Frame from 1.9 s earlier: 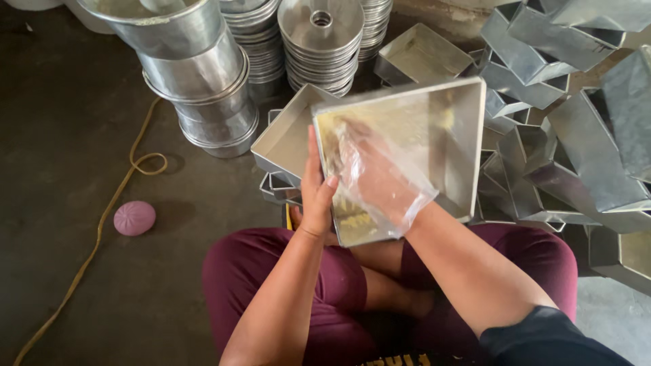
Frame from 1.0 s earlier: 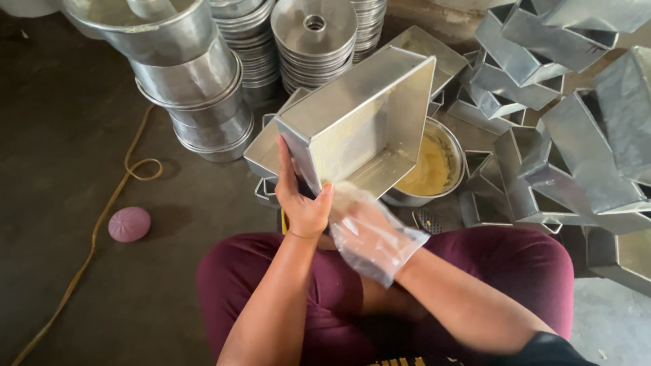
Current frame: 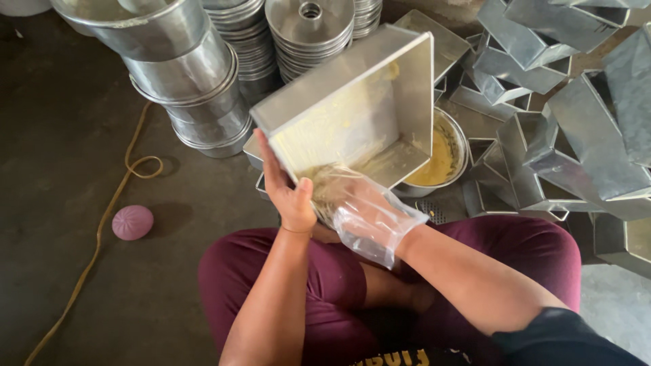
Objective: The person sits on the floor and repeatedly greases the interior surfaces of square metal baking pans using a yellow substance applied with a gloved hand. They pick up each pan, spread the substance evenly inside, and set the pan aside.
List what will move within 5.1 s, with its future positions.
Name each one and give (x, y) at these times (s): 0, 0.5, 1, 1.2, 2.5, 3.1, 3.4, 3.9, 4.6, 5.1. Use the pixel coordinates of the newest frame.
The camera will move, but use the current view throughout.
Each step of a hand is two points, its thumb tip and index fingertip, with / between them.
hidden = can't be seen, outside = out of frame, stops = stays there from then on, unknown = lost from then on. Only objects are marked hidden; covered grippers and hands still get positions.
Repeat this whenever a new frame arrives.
square metal baking pan: (348, 124) (354, 126) (359, 129) (353, 129) (381, 147) (377, 138) (390, 149) (378, 142) (369, 150) (370, 146)
yellow greasing wad: (328, 185) (337, 183) (362, 135) (341, 174) (420, 100) (377, 190) (435, 156) (433, 166) (424, 167) (350, 210)
left hand: (307, 181)/(260, 132) (318, 178)/(267, 131) (313, 168)/(273, 122) (311, 176)/(267, 127) (339, 172)/(298, 124) (343, 172)/(295, 124) (353, 172)/(315, 112) (339, 171)/(298, 116) (324, 171)/(288, 121) (325, 170)/(289, 131)
right hand: (334, 205)/(314, 191) (340, 196)/(327, 182) (365, 156)/(356, 140) (344, 187)/(332, 174) (424, 108)/(418, 97) (378, 203)/(373, 196) (424, 161)/(424, 155) (446, 163)/(451, 153) (433, 186)/(429, 183) (356, 224)/(345, 222)

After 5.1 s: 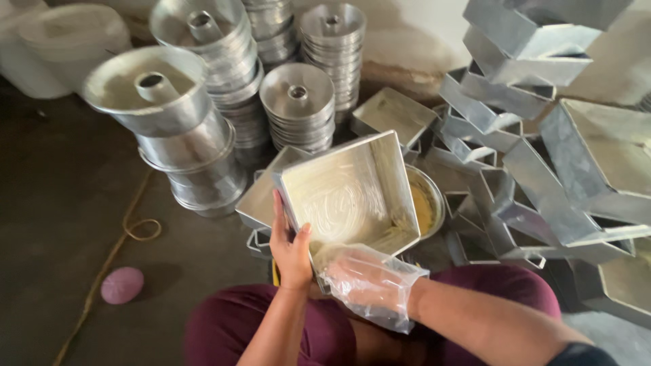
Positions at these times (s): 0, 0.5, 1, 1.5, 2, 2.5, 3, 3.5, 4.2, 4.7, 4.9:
square metal baking pan: (346, 203) (371, 232) (368, 224) (370, 230) (380, 222) (379, 220) (378, 220) (360, 208) (340, 201) (349, 201) (365, 216)
yellow greasing wad: (330, 261) (384, 181) (382, 182) (365, 194) (408, 185) (430, 178) (398, 190) (392, 227) (381, 223) (385, 211) (397, 171)
left hand: (307, 226)/(276, 193) (324, 227)/(302, 190) (324, 225)/(299, 188) (330, 238)/(305, 194) (349, 248)/(323, 198) (348, 246)/(321, 197) (347, 244)/(319, 195) (333, 231)/(296, 196) (313, 229)/(277, 196) (323, 233)/(286, 196) (333, 236)/(301, 198)
right hand: (335, 274)/(326, 272) (377, 191)/(370, 178) (378, 187)/(375, 173) (372, 194)/(364, 189) (411, 188)/(401, 176) (437, 168)/(437, 166) (375, 203)/(390, 197) (390, 232)/(390, 233) (379, 234)/(371, 227) (384, 218)/(380, 214) (391, 180)/(388, 174)

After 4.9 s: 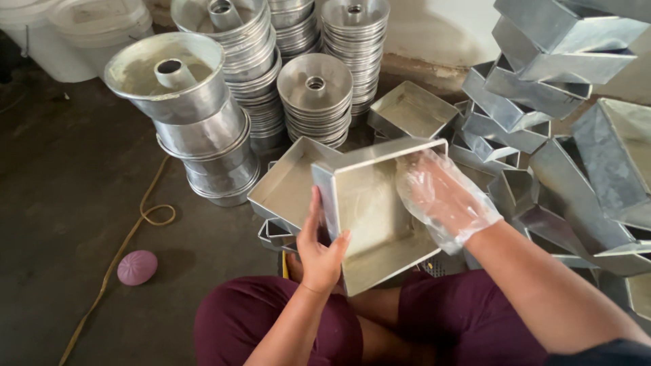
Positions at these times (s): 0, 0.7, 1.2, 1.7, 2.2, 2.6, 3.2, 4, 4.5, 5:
square metal baking pan: (380, 213) (356, 196) (362, 193) (363, 185) (404, 225) (374, 188) (418, 116) (423, 102) (430, 104) (429, 104)
yellow greasing wad: (417, 168) (356, 253) (386, 235) (477, 174) (443, 178) (438, 190) (490, 152) (475, 134) (471, 129) (431, 133)
left hand: (346, 232)/(315, 191) (319, 222)/(286, 192) (335, 214)/(302, 187) (343, 197)/(322, 171) (396, 232)/(367, 185) (367, 202)/(331, 175) (403, 98)/(381, 94) (410, 77)/(401, 70) (417, 76)/(398, 72) (354, 134)/(349, 119)
right hand: (410, 177)/(407, 171) (361, 257)/(358, 251) (390, 237)/(386, 228) (474, 190)/(484, 172) (435, 184)/(433, 178) (439, 194)/(435, 185) (482, 158)/(483, 153) (469, 136)/(472, 132) (467, 129)/(469, 125) (427, 137)/(424, 131)

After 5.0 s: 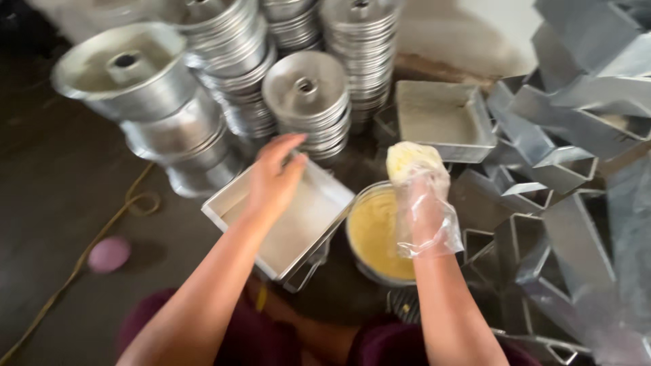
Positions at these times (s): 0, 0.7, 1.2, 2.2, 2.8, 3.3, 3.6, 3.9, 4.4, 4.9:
square metal baking pan: (285, 216) (261, 215) (261, 215) (289, 222) (300, 240) (266, 204) (271, 197) (282, 199) (293, 213) (307, 238)
yellow greasing wad: (415, 163) (256, 219) (287, 197) (277, 212) (314, 197) (404, 197) (381, 241) (370, 251) (357, 241) (337, 225)
left hand: (302, 158)/(301, 139) (238, 224)/(195, 218) (250, 244)/(221, 251) (241, 253)/(228, 223) (245, 269)/(232, 224) (228, 240)/(217, 215) (227, 228)/(231, 215) (235, 228)/(242, 215) (240, 234)/(241, 205) (255, 251)/(244, 219)
right hand: (410, 166)/(408, 159) (259, 230)/(253, 217) (293, 215)/(291, 199) (264, 232)/(270, 210) (308, 232)/(309, 212) (416, 212)/(408, 190) (365, 240)/(368, 231) (358, 255)/(361, 249) (361, 241)/(364, 238) (350, 213)/(342, 202)

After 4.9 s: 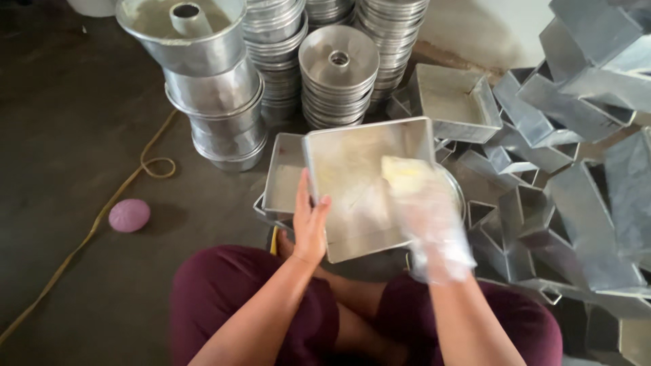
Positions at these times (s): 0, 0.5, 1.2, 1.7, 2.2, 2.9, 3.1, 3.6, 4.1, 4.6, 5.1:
square metal baking pan: (371, 189) (377, 209) (376, 220) (355, 198) (374, 216) (381, 219) (386, 224) (390, 224) (379, 219) (388, 227) (384, 227)
yellow greasing wad: (407, 176) (351, 175) (338, 182) (370, 173) (333, 183) (348, 193) (362, 198) (379, 185) (366, 201) (354, 199) (350, 202)
left hand: (327, 198)/(308, 172) (315, 217)/(303, 176) (313, 223)/(307, 181) (305, 218)/(283, 178) (317, 227)/(305, 183) (327, 226)/(318, 185) (335, 228)/(325, 189) (342, 228)/(328, 188) (331, 222)/(317, 189) (338, 226)/(332, 191) (338, 219)/(330, 193)
right hand: (422, 164)/(411, 156) (362, 192)/(351, 179) (350, 193)/(340, 178) (379, 177)/(369, 157) (341, 206)/(341, 180) (338, 219)/(336, 204) (357, 217)/(354, 198) (369, 205)/(371, 184) (360, 212)/(354, 199) (349, 225)/(342, 199) (356, 213)/(346, 196)

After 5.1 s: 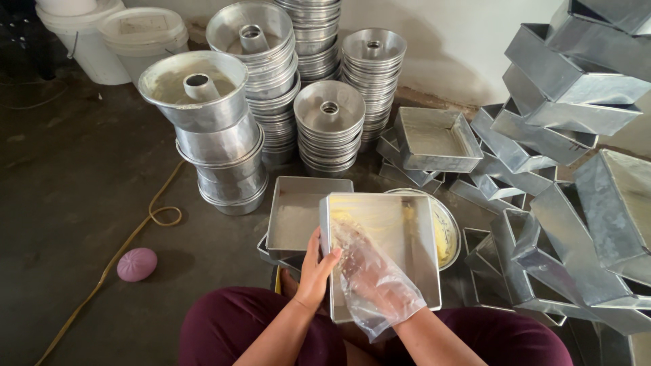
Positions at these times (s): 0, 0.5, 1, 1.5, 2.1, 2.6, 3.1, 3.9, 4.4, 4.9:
square metal baking pan: (380, 255) (371, 247) (372, 250) (367, 242) (377, 248) (381, 251) (371, 244) (372, 241) (374, 244) (362, 222)
yellow greasing wad: (348, 234) (369, 212) (342, 234) (375, 204) (365, 208) (339, 231) (325, 244) (327, 240) (338, 238) (330, 247)
left hand: (338, 250)/(329, 227) (329, 251)/(318, 222) (328, 251)/(319, 224) (319, 248)/(312, 217) (321, 247)/(323, 214) (321, 249)/(327, 218) (303, 238)/(306, 221) (299, 239)/(312, 222) (305, 233)/(321, 218) (299, 234)/(296, 216)
right hand: (354, 244)/(344, 229) (361, 230)/(363, 208) (341, 257)/(338, 232) (360, 229)/(359, 200) (352, 237)/(350, 220) (334, 253)/(331, 234) (318, 263)/(317, 245) (323, 244)/(324, 234) (326, 242)/(327, 229) (325, 255)/(326, 239)

